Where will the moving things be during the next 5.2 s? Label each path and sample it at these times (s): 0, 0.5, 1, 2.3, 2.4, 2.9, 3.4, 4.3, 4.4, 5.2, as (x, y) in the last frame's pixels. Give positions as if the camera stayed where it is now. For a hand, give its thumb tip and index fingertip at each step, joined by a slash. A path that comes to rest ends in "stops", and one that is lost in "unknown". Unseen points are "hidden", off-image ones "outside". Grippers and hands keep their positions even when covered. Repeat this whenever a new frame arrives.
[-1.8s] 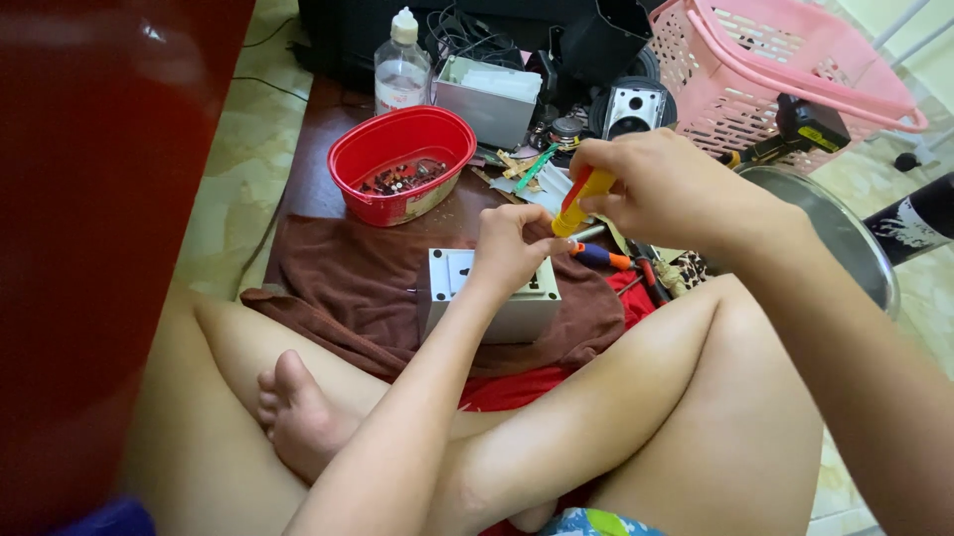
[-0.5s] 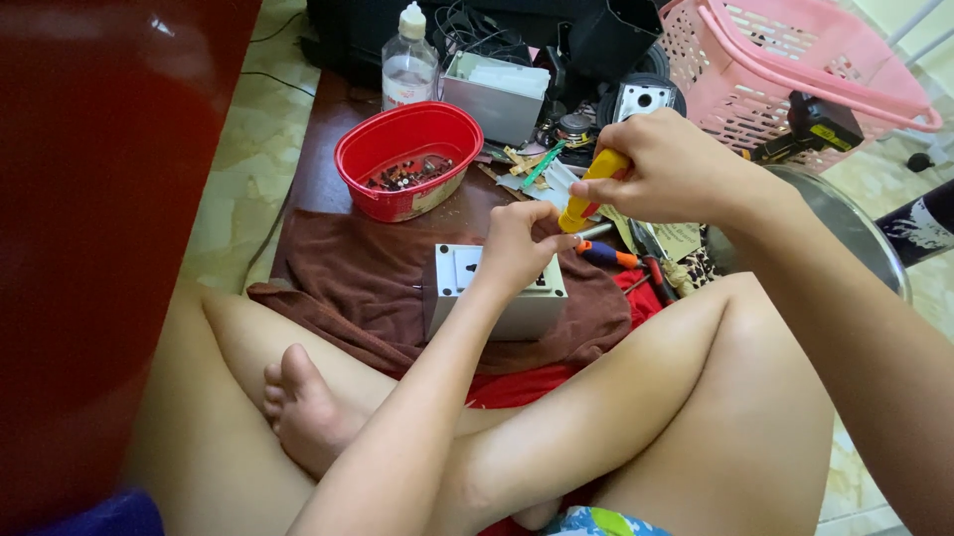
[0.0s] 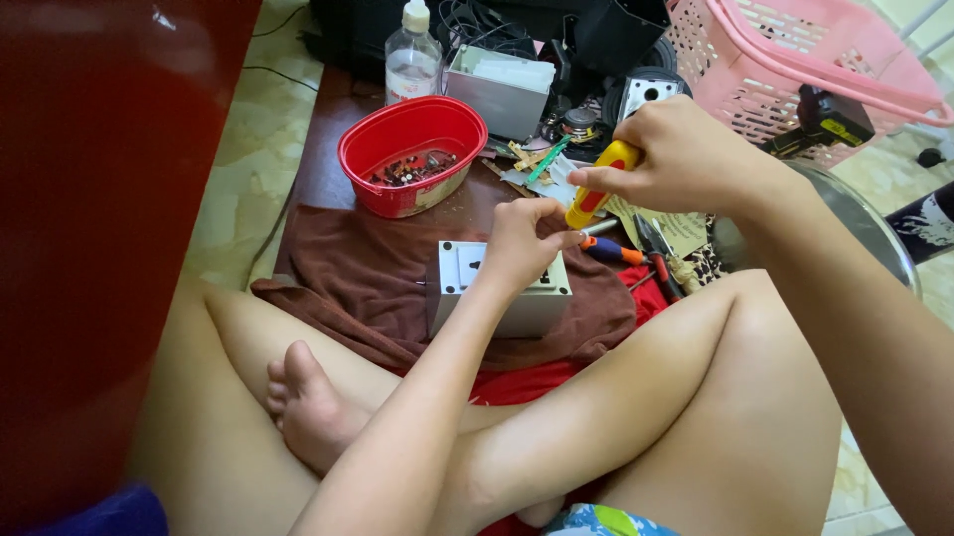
yellow and red screwdriver: (578, 216) (579, 215) (591, 195) (712, 180) (710, 178) (687, 181) (651, 174) (592, 234) (592, 238) (597, 229)
silver speaker box with rear terminals: (504, 287) (504, 287) (504, 287) (526, 296) (525, 299) (547, 303) stops
small screw: (422, 283) (422, 283) (422, 283) (422, 283) (422, 283) (422, 283) (422, 270) (423, 245) hidden hidden
left hand: (576, 241)/(568, 228) (571, 245)/(567, 231) (576, 248)/(565, 243) (532, 334)/(515, 275) (529, 337)/(512, 277) (411, 267)/(413, 261) (433, 285)/(433, 278) (409, 232)/(409, 233) (403, 226)/(398, 230) (486, 223)/(497, 269)
right hand: (583, 180)/(646, 178) (589, 156)/(644, 170) (601, 137)/(662, 153) (782, 192)/(761, 202) (781, 190)/(759, 206) (742, 205)/(729, 197) (714, 193)/(692, 199) (665, 202)/(634, 216) (666, 204)/(638, 217) (670, 195)/(643, 217)

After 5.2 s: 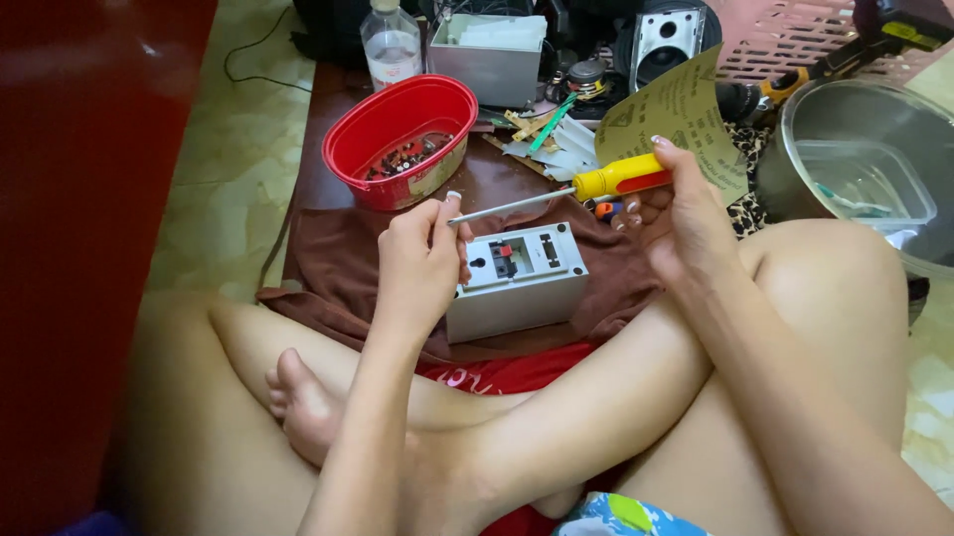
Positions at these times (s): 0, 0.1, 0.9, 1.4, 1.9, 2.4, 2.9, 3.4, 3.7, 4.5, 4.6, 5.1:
yellow and red screwdriver: (587, 186) (591, 185) (596, 185) (588, 188) (590, 185) (655, 151) (719, 125) (722, 121) (721, 102) (655, 150) (651, 150) (619, 160)
silver speaker box with rear terminals: (514, 281) (514, 281) (514, 281) (514, 281) (514, 281) (514, 281) (518, 268) (474, 249) (468, 255) stops
small screw: hidden hidden hidden hidden (456, 225) (502, 180) (544, 119) (557, 134) (549, 134) (530, 233) stops
left hand: (451, 199)/(472, 246) (447, 196)/(473, 241) (461, 201)/(471, 245) (472, 212)/(476, 250) (438, 192)/(466, 240) (514, 302)/(466, 210) (535, 293)/(499, 237) (496, 272)/(456, 218) (510, 278)/(465, 222) stops
right hand: (664, 133)/(640, 163) (668, 131)/(644, 164) (668, 132)/(653, 161) (665, 134)/(647, 164) (667, 134)/(649, 164) (745, 108)/(717, 121) (823, 102)/(789, 115) (826, 86)/(790, 97) (832, 61)/(804, 73) (744, 68)/(728, 90) (733, 71)/(721, 87) (680, 68)/(673, 96)

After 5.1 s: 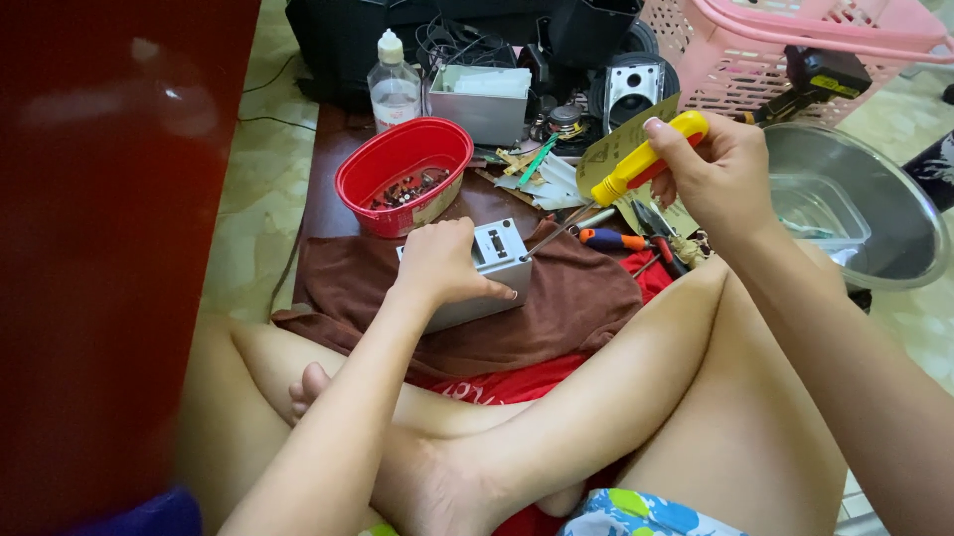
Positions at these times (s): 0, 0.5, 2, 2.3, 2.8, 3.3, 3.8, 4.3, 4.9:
yellow and red screwdriver: (605, 192) (539, 206) (538, 226) (539, 229) (533, 226) (531, 231) (524, 225) (527, 231) (531, 229)
right hand: (654, 118)/(649, 140) (545, 147)/(563, 145) (541, 221)/(565, 179) (518, 192)/(591, 200) (547, 213)/(524, 193) (546, 229)/(529, 159) (541, 212)/(521, 180) (509, 198)/(578, 192) (511, 187)/(587, 191)

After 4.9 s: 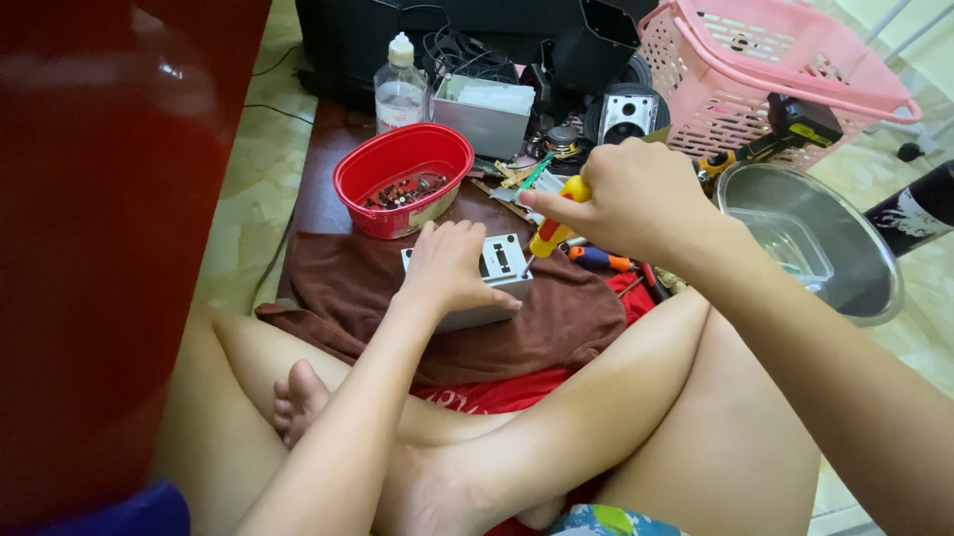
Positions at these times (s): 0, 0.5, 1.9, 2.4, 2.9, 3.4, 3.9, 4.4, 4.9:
left hand: (512, 310)/(477, 249) (545, 259)/(545, 251) (583, 255)/(564, 243) (590, 263)/(569, 234) (572, 257)/(554, 235) (537, 308)/(511, 211) (515, 316)/(484, 249) (546, 296)/(510, 227) (580, 267)/(573, 241)
right hand: (529, 200)/(598, 211) (584, 221)/(583, 189) (547, 212)/(611, 237) (557, 201)/(615, 212) (542, 212)/(597, 214) (538, 220)/(568, 220) (546, 237)/(552, 226) (575, 226)/(576, 192) (541, 218)/(600, 208)

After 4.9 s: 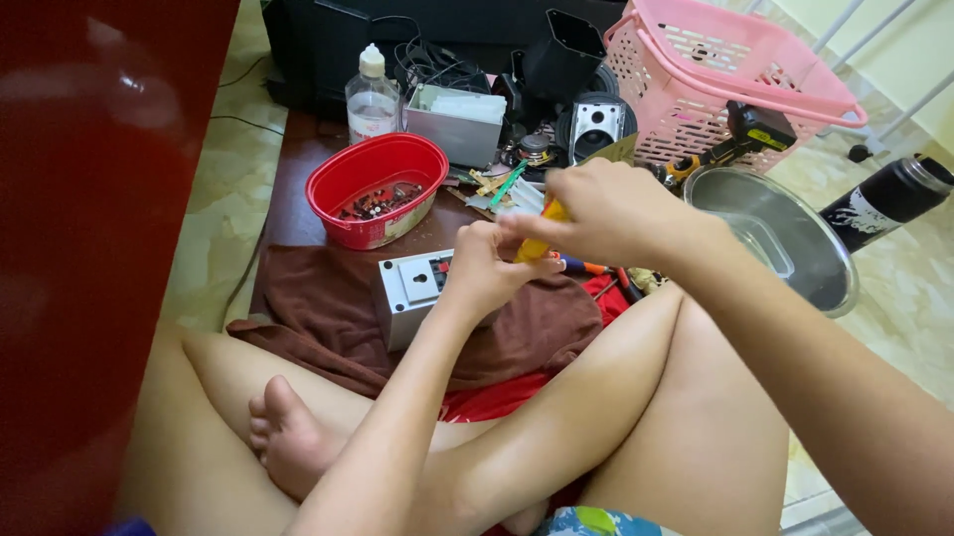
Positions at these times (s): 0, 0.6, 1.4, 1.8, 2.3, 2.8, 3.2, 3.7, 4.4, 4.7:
yellow and red screwdriver: (529, 252) (544, 230) (544, 242) (535, 241) (535, 226) (526, 257) (519, 256) (528, 250) stops
left hand: (551, 274)/(544, 248) (577, 256)/(558, 253) (568, 247)/(566, 251) (568, 255)/(558, 246) (577, 259)/(564, 247) (495, 331)/(483, 248) (494, 330)/(483, 251) (502, 321)/(485, 248) (552, 271)/(545, 257) (556, 276)/(538, 246)
right hand: (512, 227)/(569, 217) (531, 240)/(558, 213) (537, 208)/(587, 222) (540, 228)/(579, 218) (539, 237)/(540, 210) (524, 233)/(535, 230) (528, 263)/(515, 244) (510, 231)/(531, 229) (543, 223)/(535, 188) (526, 224)/(559, 207)

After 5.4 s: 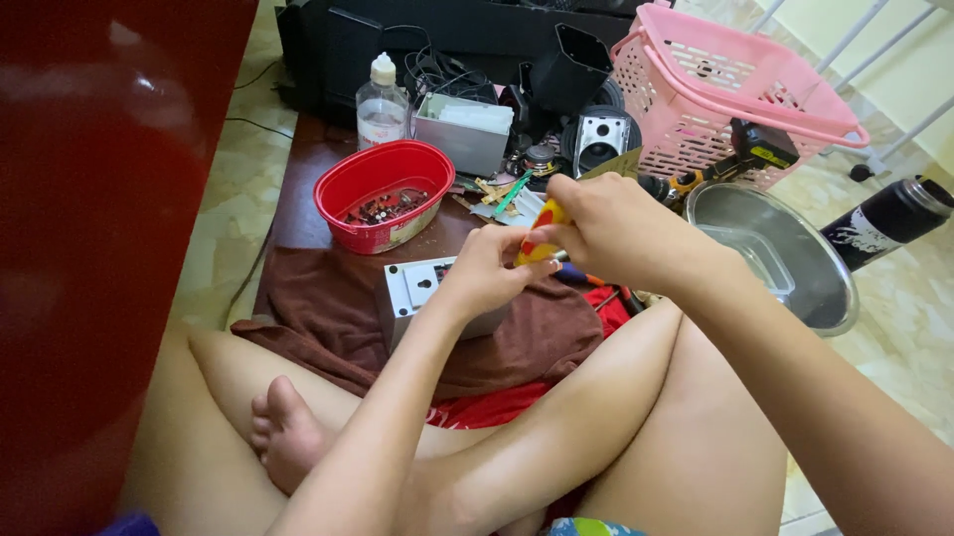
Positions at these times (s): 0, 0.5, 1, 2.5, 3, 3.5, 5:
yellow and red screwdriver: (531, 253) (547, 232) (540, 250) (545, 239) (545, 243) (549, 236) (557, 239)
left hand: (549, 272)/(545, 258) (588, 265)/(566, 257) (582, 256)/(559, 255) (568, 256)/(557, 259) (574, 245)/(565, 254) (577, 264)/(563, 258) (563, 261)/(552, 252)
right hand: (545, 233)/(561, 216) (532, 227)/(580, 226) (542, 231)/(570, 221) (535, 219)/(578, 225) (539, 231)/(573, 218) (522, 234)/(578, 240) (545, 245)/(565, 229)

